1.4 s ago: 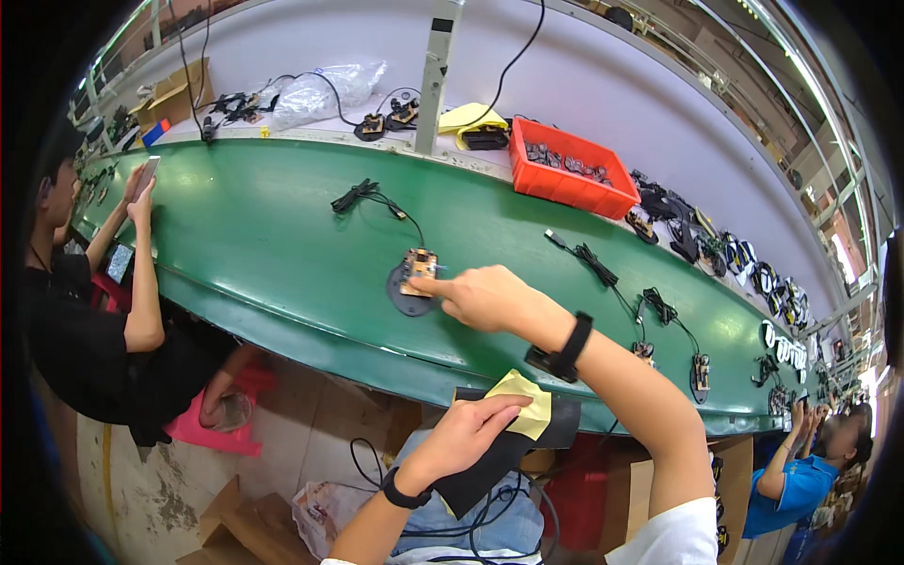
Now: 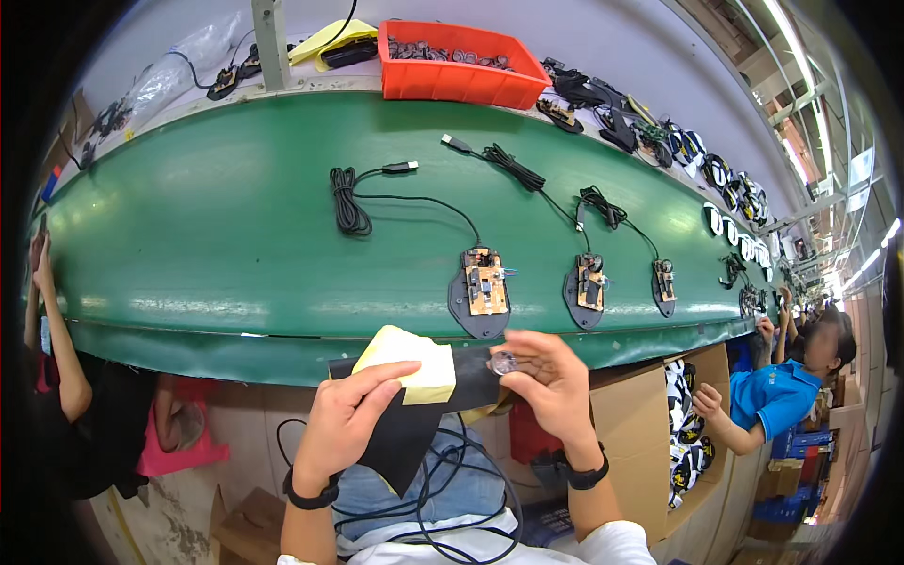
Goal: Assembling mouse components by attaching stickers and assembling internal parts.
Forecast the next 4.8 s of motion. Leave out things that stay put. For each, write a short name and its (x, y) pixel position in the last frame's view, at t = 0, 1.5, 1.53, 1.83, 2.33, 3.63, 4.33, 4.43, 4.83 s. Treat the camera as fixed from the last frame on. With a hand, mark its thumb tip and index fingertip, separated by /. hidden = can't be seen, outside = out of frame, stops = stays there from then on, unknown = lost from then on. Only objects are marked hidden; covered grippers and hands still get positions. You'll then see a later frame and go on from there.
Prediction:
black sticker sheet with yellow backing: (405, 395) (416, 395) (415, 392) (411, 386) (415, 373) (401, 381) (387, 380) (391, 379) (378, 370)
mouse scroll wheel: (501, 363) (521, 256) (520, 255) (514, 255) (532, 257) stops
left hand: (393, 384)/(410, 363) (406, 385)/(423, 366) (405, 384)/(423, 365) (414, 404)/(415, 352) (407, 392)/(412, 324) (379, 411)/(380, 331) (371, 402)/(370, 326) (375, 404)/(375, 330) (363, 388)/(363, 316)
right hand: (503, 379)/(505, 333) (520, 270)/(524, 242) (520, 268)/(524, 240) (518, 276)/(518, 242) (523, 337)/(522, 297) (540, 283)/(563, 245) (526, 306)/(545, 271) (509, 335)/(530, 295) (496, 316)/(534, 273)

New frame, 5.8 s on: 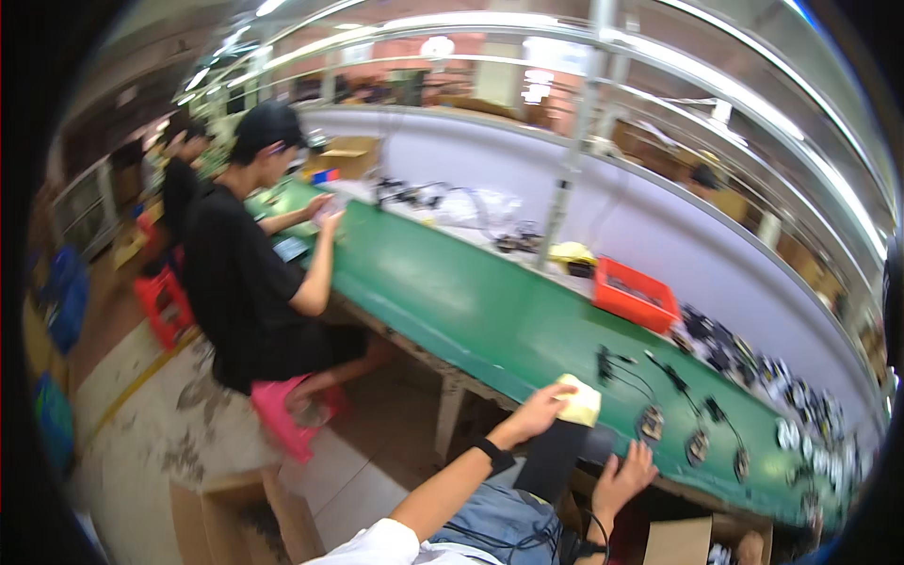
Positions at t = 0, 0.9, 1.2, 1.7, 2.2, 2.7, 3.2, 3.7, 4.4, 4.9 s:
black sticker sheet with yellow backing: (568, 424) (569, 427) (595, 428) (604, 414) (576, 414) (558, 380) (545, 372) (562, 375) (580, 395) (575, 397)
long yellow-backed sticker strip: hidden hidden hidden hidden (602, 531) (595, 545) (588, 557) outside outside outside
left hand: (566, 401)/(576, 391) (565, 440)/(568, 399) (576, 435)/(578, 387) (586, 440)/(600, 409) (570, 410)/(575, 390) (560, 387)/(555, 369) (547, 384)/(545, 359) (564, 379)/(561, 363) (576, 400)/(578, 385) (570, 399)/(572, 385)
right hand: (612, 458)/(634, 444) (574, 447)/(593, 421) (605, 441)/(608, 438) (618, 428)/(623, 415) (624, 544)/(618, 540) (549, 558)/(541, 560) (566, 549)/(556, 545) outside outside outside

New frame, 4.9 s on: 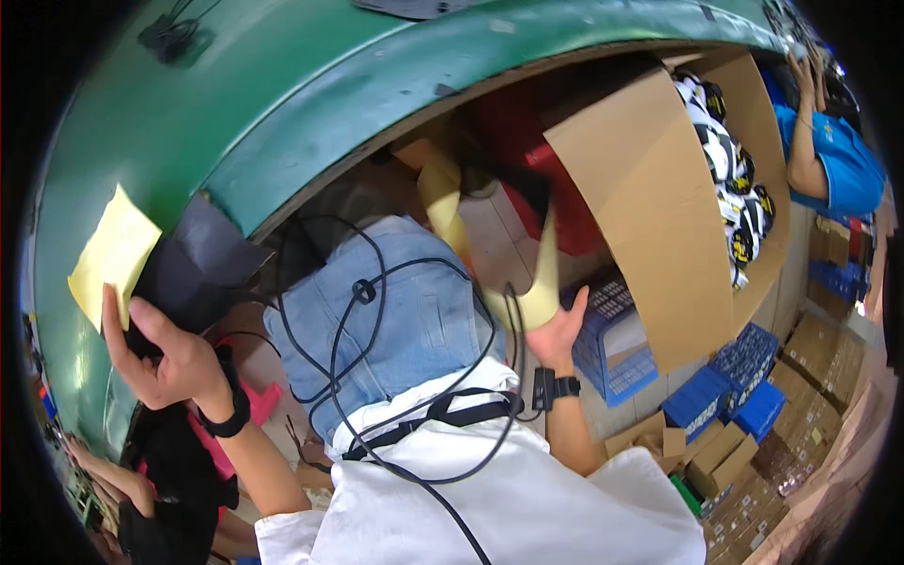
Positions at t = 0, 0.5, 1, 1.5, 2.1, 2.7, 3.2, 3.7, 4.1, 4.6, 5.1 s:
black sticker sheet with yellow backing: (124, 268) (130, 261) (135, 260) (136, 261) (133, 272) (152, 257) (158, 260) (155, 252) (157, 253) (158, 258) (161, 246)
long yellow-backed sticker strip: (520, 304) (545, 291) (560, 248) (532, 172) (545, 207) (527, 222) (529, 236) (523, 221) (522, 189) (470, 186) (402, 301)
left hand: (125, 298)/(103, 293) (132, 291)/(107, 285) (140, 291)/(114, 285) (142, 297)/(114, 290) (133, 307)/(111, 304) (152, 285)/(123, 274) (173, 267)/(140, 265) (177, 267)/(143, 259) (175, 268)/(142, 256) (180, 272)/(143, 258) (183, 264)/(150, 247)
right hand: (587, 287)/(537, 261) (609, 314)/(560, 290) (655, 303)/(646, 277) (578, 205)/(574, 194) (582, 229)/(579, 219) (567, 244)/(570, 229) (587, 228)/(591, 220) (550, 248)/(549, 249) (591, 177)/(549, 163) (566, 168)/(521, 121) (458, 386)/(453, 300)

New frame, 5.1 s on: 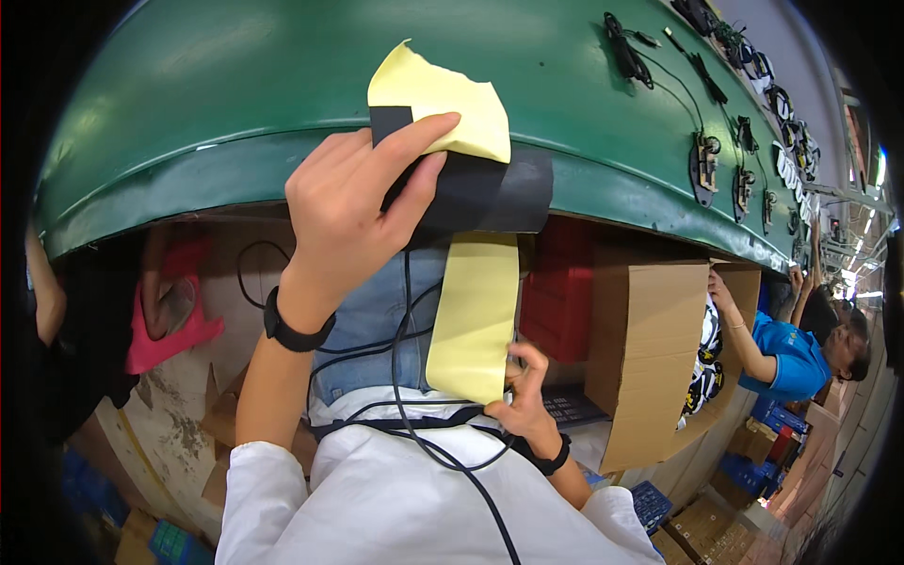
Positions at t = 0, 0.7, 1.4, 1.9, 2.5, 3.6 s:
long yellow-backed sticker strip: (473, 318) (492, 308) (591, 270) (497, 285) (511, 279) hidden
right hand: (479, 407)/(510, 338) (500, 375)/(503, 327) (608, 285)/(632, 266) (484, 330)/(536, 278) (487, 324)/(486, 314) (321, 151)/(316, 159)

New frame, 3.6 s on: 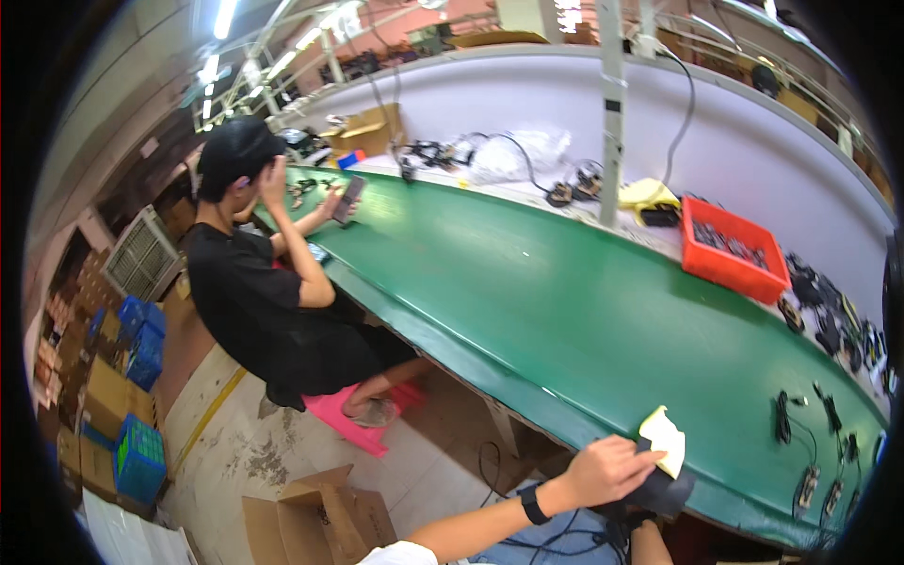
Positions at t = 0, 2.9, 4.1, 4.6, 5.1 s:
black sticker sheet with yellow backing: (660, 452) (643, 460) (652, 460) (663, 451) (670, 445)
left hand: (649, 467)/(666, 449) (629, 463)/(647, 453) (636, 465)/(654, 451) (653, 461)/(668, 443) (660, 455)/(669, 440)
right hand: (573, 415)/(565, 416) (673, 486)/(678, 471) (681, 491)/(688, 474) (690, 477)/(696, 468) (695, 474)/(702, 460)

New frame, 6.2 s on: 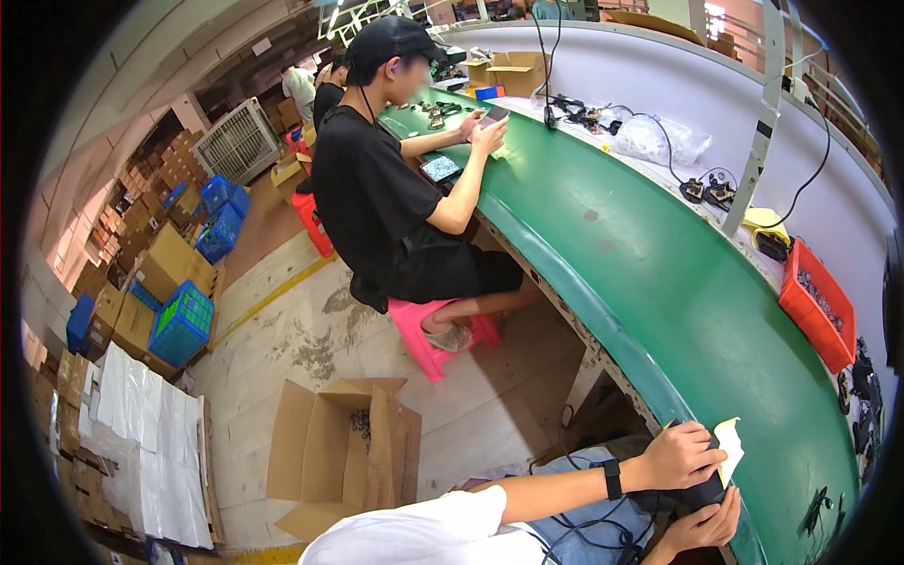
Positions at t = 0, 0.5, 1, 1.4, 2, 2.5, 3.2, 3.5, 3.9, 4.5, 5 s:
black sticker sheet with yellow backing: (720, 460) (722, 461) (725, 460) (723, 460) (721, 459) (722, 458) (718, 457) (715, 457) (715, 458) (714, 457) (694, 435)
long yellow-backed sticker strip: hidden hidden hidden hidden hidden hidden hidden hidden hidden (694, 559) (671, 498)
left hand: (713, 463)/(723, 453) (716, 462)/(723, 453) (715, 467)/(721, 456) (717, 466)/(724, 457) (710, 464)/(720, 453) (712, 465)/(725, 451) (708, 465)/(714, 458) (708, 457)/(721, 454) (713, 455)/(724, 454) (711, 452)/(722, 450) (690, 428)/(700, 423)
right hand: (721, 505)/(735, 488) (664, 502)/(674, 499) (647, 507)/(649, 511) (653, 518)/(652, 520) (628, 503)/(627, 504) (618, 491)/(617, 493) (616, 539)/(613, 542) (624, 540)/(623, 542) (661, 513)/(665, 511) outside/(684, 564) (663, 515)/(661, 513)

